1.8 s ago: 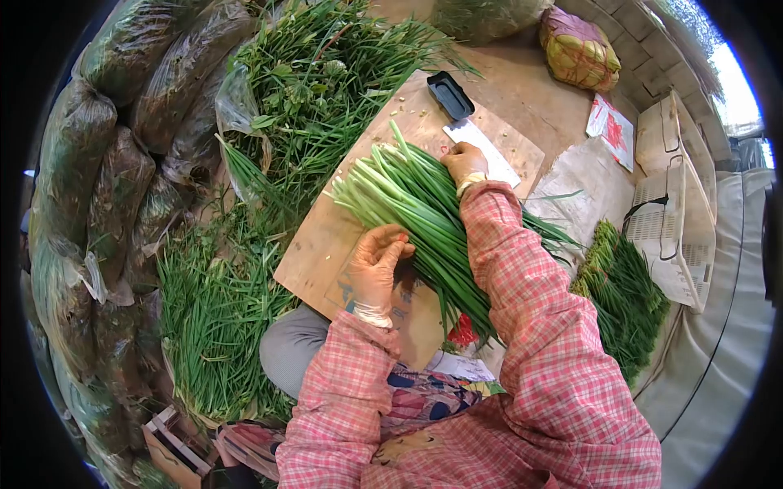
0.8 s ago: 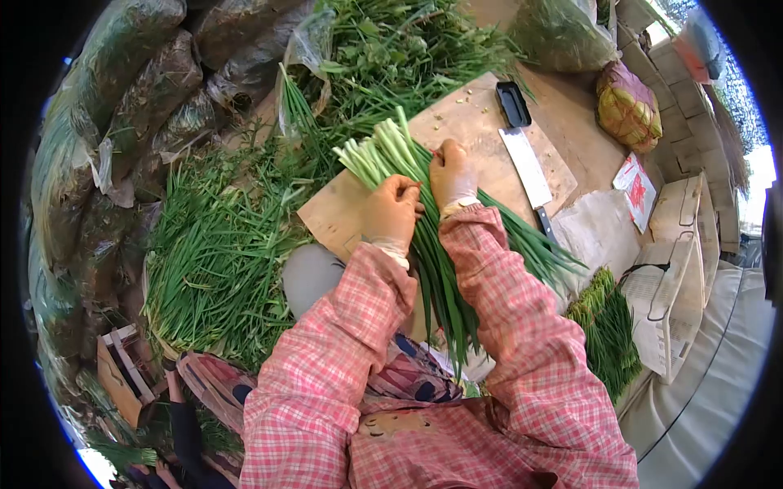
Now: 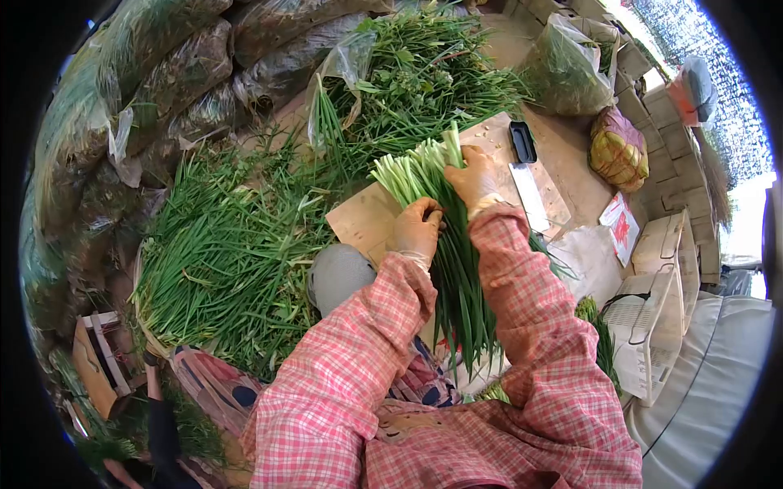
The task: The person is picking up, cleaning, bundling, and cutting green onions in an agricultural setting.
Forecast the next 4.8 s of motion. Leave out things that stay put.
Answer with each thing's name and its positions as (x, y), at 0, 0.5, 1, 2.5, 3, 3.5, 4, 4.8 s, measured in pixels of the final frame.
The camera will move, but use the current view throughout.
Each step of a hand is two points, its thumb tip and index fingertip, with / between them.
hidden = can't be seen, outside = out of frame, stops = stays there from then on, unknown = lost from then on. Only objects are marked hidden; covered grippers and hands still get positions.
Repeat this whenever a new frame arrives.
large bundle of green onions: (453, 220) (455, 224) (458, 225) (469, 229) (455, 242) stops
small bunch of green onions: hidden hidden hidden (466, 349) (464, 356) (409, 351) (371, 413) (406, 391)
left hand: (437, 211)/(439, 210) (441, 216)/(444, 211) (439, 218)/(447, 207) (420, 220)/(429, 198) (387, 353)/(390, 317) (364, 354)/(362, 344) (292, 429)/(295, 416) (363, 254)/(368, 252)
right hand: (447, 166)/(453, 156) (431, 180)/(445, 159) (452, 169)/(456, 148) (492, 361)/(458, 310) (498, 349)/(465, 299) (387, 357)/(393, 322) (320, 438)/(304, 420) (474, 164)/(475, 166)

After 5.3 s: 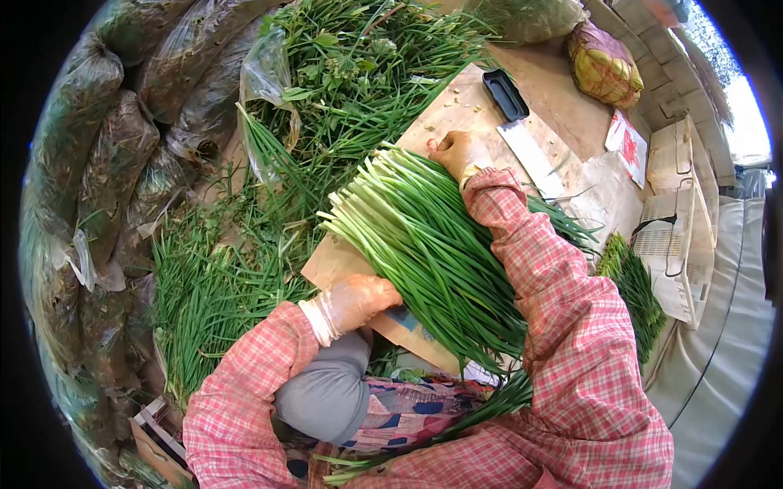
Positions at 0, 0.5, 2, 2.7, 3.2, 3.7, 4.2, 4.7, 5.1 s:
large bundle of green onions: (434, 244) (445, 239) (447, 274) (447, 270) (449, 273) (451, 275) (463, 241) (485, 266) (500, 275)
red plastic tie string: (433, 147) (466, 154) (441, 233) (438, 233) (437, 237) (435, 244) (428, 264) (423, 282) hidden
left hand: (382, 306)/(396, 301) (415, 285)/(418, 287) (433, 243)/(436, 217) (434, 238)/(436, 225) (435, 238)/(435, 232) (443, 265)/(439, 219) (430, 248)/(442, 203) (447, 261)/(458, 209) (502, 244)/(489, 215)
right hand: (430, 155)/(443, 154) (458, 161)/(468, 167) (446, 232)/(451, 226) (448, 237)/(447, 228) (445, 236)/(443, 229) (442, 241)/(445, 237) (420, 270)/(421, 266) (389, 351)/(396, 350) (447, 307)/(409, 301)

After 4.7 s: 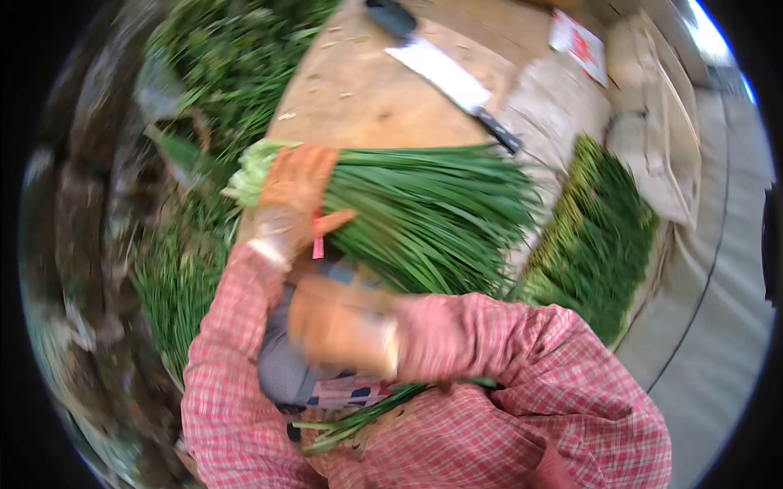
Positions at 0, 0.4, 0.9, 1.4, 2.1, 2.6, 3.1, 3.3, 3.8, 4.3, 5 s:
large bundle of green onions: (391, 202) (422, 206) (400, 199) (166, 178) (208, 133) (397, 153) (351, 169) (349, 167) (344, 163) (337, 159) (325, 162)
red plastic tie string: (318, 238) hidden hidden hidden hidden hidden (312, 208) (309, 208) (301, 206) (310, 224) (313, 197)
left hand: (343, 208)/(333, 151) (402, 172)/(386, 145) (322, 337)/(266, 236) (271, 319)/(250, 269) (270, 295)/(228, 195) (418, 109)/(389, 77) (319, 251)/(261, 183) unknown
right hand: (297, 318)/(304, 316) (356, 257)/(326, 259) (318, 301)/(306, 271) (268, 321)/(232, 271) (308, 257)/(279, 211) (430, 150)/(403, 135) (393, 237)/(388, 217) (345, 223)/(336, 204) (299, 191)/(300, 191) (328, 248)/(332, 247) (333, 262)/(334, 261)

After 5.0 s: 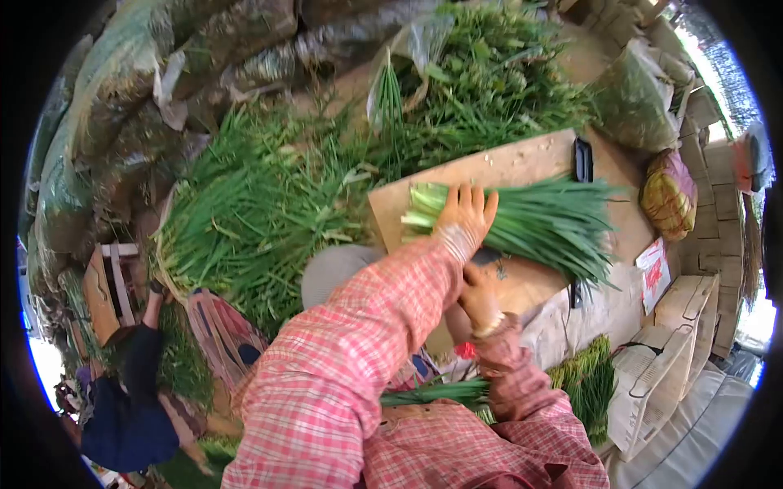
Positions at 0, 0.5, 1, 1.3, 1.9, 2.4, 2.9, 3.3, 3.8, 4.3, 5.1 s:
large bundle of green onions: (508, 218) (505, 218) (565, 41) (480, 136) (451, 200) (423, 201) (416, 206) (408, 204) (403, 199) (468, 49) (602, 422)
cleaver with black handle: (581, 195) (581, 195) (581, 195) (582, 238) (578, 254) (531, 259) (515, 256) (507, 216) (510, 214) (527, 236) (527, 236)
red plastic tie string: (482, 228) (484, 220) (564, 89) (519, 152) (483, 199) (458, 201) (455, 204) (452, 206) (454, 205) (468, 41) (635, 454)
left hand: (478, 215)/(488, 191) (497, 228)/(494, 233) (587, 58)/outside (518, 206)/(546, 159) (492, 263)/(531, 208) (491, 244)/(494, 215) (491, 242)/(496, 215) (487, 243)/(493, 212) (493, 246)/(505, 209) (474, 75)/(456, 2) (451, 434)/(474, 418)
right hand: (456, 276)/(454, 276) (484, 201)/(496, 196) (555, 228)/(594, 182) (570, 281)/(588, 260) (562, 293)/(576, 278) (528, 302)/(540, 291) (513, 294)/(520, 292) (508, 261)/(513, 260) (510, 245)/(512, 247) (481, 250)/(624, 158) (616, 462)/(620, 448)

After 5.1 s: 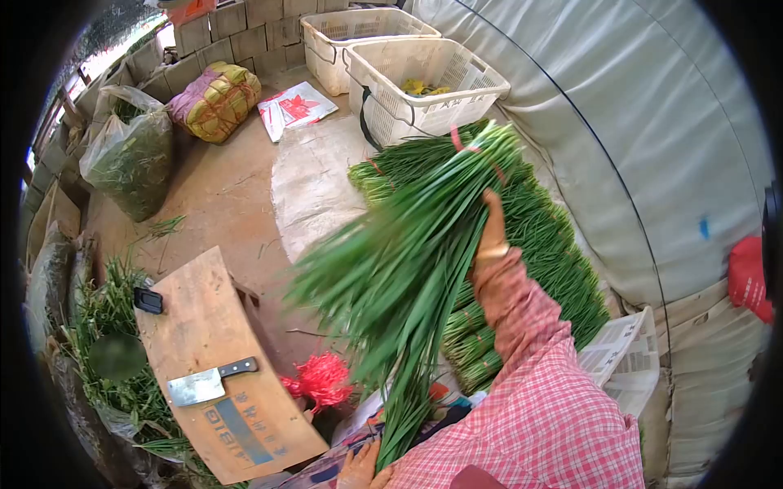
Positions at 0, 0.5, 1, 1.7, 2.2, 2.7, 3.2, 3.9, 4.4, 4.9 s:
small bunch of green onions: (410, 410) (410, 410) (366, 457) outside outside outside outside hidden outside outside
cleaver with black handle: (210, 383) (210, 383) (210, 383) (210, 383) (200, 375) (177, 303) stops
left hand: (386, 469)/(373, 442) (396, 467)/(377, 439) outside outside unknown
right hand: (483, 188)/(462, 183) (344, 284)/(334, 269) outside outside (247, 373)/(225, 359) (184, 361)/(173, 352) outside (347, 317)/(354, 314) (344, 345)/(345, 342) (355, 462)/(356, 459)

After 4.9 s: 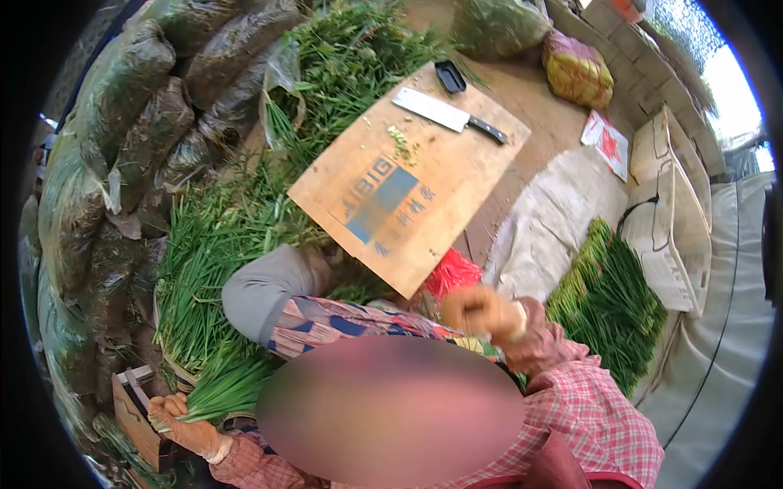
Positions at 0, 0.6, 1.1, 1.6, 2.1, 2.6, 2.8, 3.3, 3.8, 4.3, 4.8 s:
small bunch of green onions: (220, 394) (209, 389) (225, 368) (232, 360) (219, 358) (124, 338) (45, 260) (426, 205) (368, 225) hidden hidden
cleaver with black handle: (449, 116) (449, 116) (449, 116) (447, 119) (506, 128) (469, 133) (469, 133) (469, 133) hidden hidden hidden
red plastic tie string: hidden hidden (384, 211) (390, 191) (390, 191) hidden hidden hidden hidden hidden hidden
pile of loose green leaf scraps: (257, 351) (257, 351) (257, 351) (257, 351) (257, 351) (257, 351) (257, 351) (257, 351) (257, 351) (256, 291) (311, 323)
left hand: (151, 406)/(161, 400) (142, 376)/(165, 376) (145, 349)/(165, 348) (152, 342)/(175, 342) (139, 357)/(148, 345) (56, 371)/(58, 371) unknown
right hand: (457, 307)/(455, 308) (321, 126)/(321, 124) (426, 145)/(429, 149) (478, 136)/(481, 125) (513, 143)/(509, 158) (342, 170)/(332, 130) unknown

